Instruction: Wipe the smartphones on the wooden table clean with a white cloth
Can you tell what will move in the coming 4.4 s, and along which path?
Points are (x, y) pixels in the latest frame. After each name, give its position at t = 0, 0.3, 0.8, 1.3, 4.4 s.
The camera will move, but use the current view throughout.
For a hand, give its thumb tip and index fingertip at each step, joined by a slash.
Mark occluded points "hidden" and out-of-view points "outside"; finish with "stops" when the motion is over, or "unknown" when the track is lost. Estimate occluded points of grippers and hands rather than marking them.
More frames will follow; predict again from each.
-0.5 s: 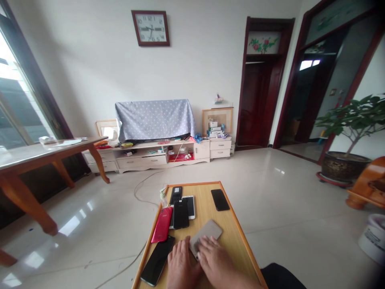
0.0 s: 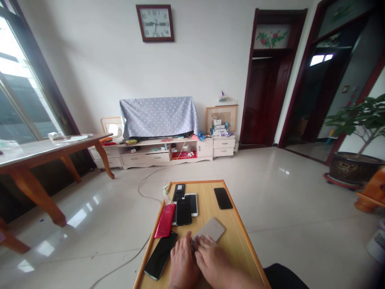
small white cloth: (194, 243) (194, 237) (216, 221) (200, 235) (202, 233)
right hand: (197, 251)/(191, 240) (197, 243)/(193, 233) (217, 231)/(214, 220) (203, 243)/(200, 233) (202, 243)/(199, 237)

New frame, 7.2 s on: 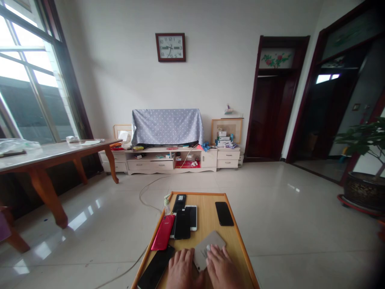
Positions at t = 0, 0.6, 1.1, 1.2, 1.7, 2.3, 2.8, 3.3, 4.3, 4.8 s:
small white cloth: (208, 250) (201, 260) (196, 261) (195, 259) (194, 256) (194, 253) (193, 247) (193, 249) (194, 252) (198, 257)
left hand: (200, 272)/(195, 253) (201, 271)/(197, 254) (194, 270)/(194, 254) (193, 267)/(194, 252) (189, 264)/(188, 246) (194, 270)/(190, 246) stops
right hand: (208, 261)/(204, 252) (203, 269)/(197, 265) (197, 271)/(192, 267) (195, 268)/(189, 262) (195, 264)/(189, 256) (198, 262)/(194, 253) (194, 257)/(190, 248) (195, 260)/(190, 251) (193, 264)/(188, 254) (201, 268)/(196, 258)

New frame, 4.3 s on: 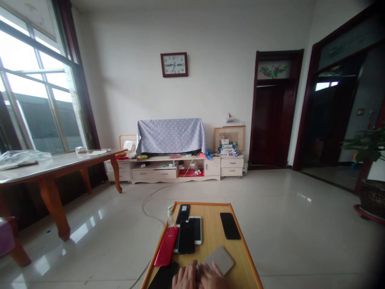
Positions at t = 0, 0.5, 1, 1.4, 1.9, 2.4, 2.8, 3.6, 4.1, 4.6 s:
small white cloth: (199, 268) (204, 274) (213, 260) (216, 248) (207, 252) (206, 263) (207, 278) (222, 259) (219, 258) (216, 252)
right hand: (199, 281)/(193, 270) (207, 286)/(201, 275) (212, 273)/(208, 261) (214, 260)/(211, 251) (208, 262)/(204, 253) (210, 276)/(205, 264) (212, 285)/(207, 275) (221, 272)/(217, 263) (218, 267)/(214, 263) (214, 260)/(210, 257)

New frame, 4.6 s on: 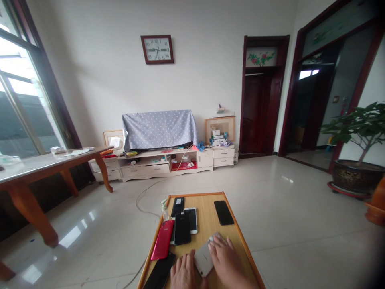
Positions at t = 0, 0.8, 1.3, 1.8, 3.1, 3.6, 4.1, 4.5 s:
white and rose-gold smartphone: (208, 254) (210, 251) (214, 251) (219, 244) (224, 239) (227, 242) (225, 248) (212, 241)
small white cloth: (211, 240) (219, 238) (223, 253) (227, 245) (233, 235) (231, 234) (233, 244) (230, 255)
left hand: (200, 280)/(194, 252) (201, 275)/(195, 250) (204, 278)/(199, 255) (222, 262)/(211, 240) unknown
right hand: (209, 248)/(206, 245) (222, 251)/(218, 238) (231, 258)/(225, 258) (235, 248)/(231, 249) (231, 230)/(233, 235) (232, 230)/(230, 236) (233, 236)/(233, 243) (232, 241)/(228, 254)

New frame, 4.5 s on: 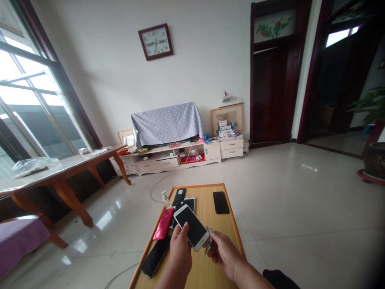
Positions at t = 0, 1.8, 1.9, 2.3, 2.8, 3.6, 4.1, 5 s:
white and rose-gold smartphone: (191, 227) hidden hidden hidden (201, 242) (197, 245) (194, 250) (190, 251)
small white cloth: (208, 240) (216, 231) (215, 232) (212, 233) (213, 231) (203, 241) (200, 241) (185, 265)
right hand: (210, 228)/(207, 239) (214, 231)/(219, 235) (214, 232)/(218, 235) (214, 232)/(217, 238) (215, 230)/(214, 233) (208, 240)/(204, 239) (204, 246)/(200, 240) (187, 273)/(185, 260)

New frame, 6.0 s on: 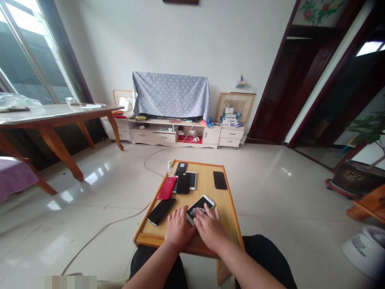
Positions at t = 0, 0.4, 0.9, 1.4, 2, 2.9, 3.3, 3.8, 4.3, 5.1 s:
small white cloth: (196, 212) (192, 210) (192, 208) (196, 201) (205, 210) (191, 212) (189, 207) (191, 213) (197, 212) (193, 213)
right hand: (197, 218)/(193, 212) (193, 217)/(189, 212) (193, 213)/(188, 208) (197, 206)/(193, 200) (208, 217)/(202, 210) (193, 214)/(187, 209) (193, 210)/(188, 205) (195, 217)/(189, 211) (201, 218)/(195, 211) (194, 219)/(188, 215)

